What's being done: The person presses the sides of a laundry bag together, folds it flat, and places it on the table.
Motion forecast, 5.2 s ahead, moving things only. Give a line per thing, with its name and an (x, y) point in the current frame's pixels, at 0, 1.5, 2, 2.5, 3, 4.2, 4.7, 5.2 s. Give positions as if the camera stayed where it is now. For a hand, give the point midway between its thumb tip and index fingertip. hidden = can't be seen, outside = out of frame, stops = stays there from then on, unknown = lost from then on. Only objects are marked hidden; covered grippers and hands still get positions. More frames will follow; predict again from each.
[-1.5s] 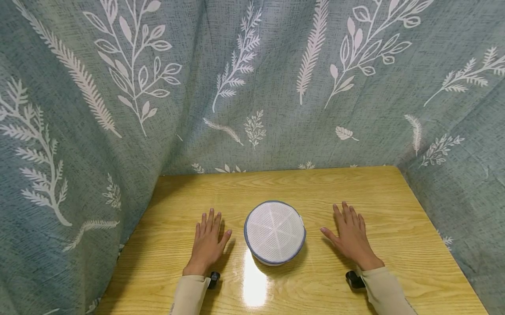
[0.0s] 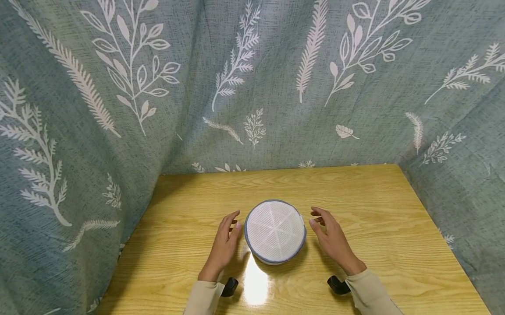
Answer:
left hand: (234, 216) (243, 222) (243, 223) (244, 223) (244, 224) (243, 228) stops
right hand: (303, 213) (294, 218) (292, 217) (292, 217) (291, 218) (289, 222) stops

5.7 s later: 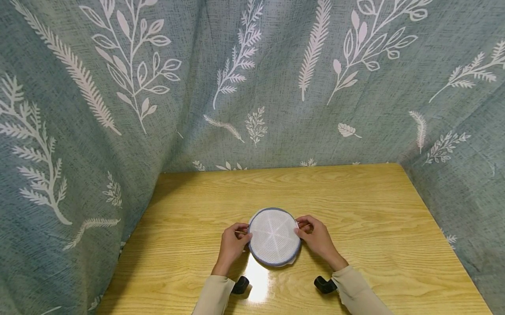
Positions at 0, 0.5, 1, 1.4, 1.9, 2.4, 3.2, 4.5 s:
left hand: (244, 230) (247, 227) (266, 242) (266, 247) stops
right hand: (289, 225) (290, 223) (284, 229) (272, 243) (272, 249) stops

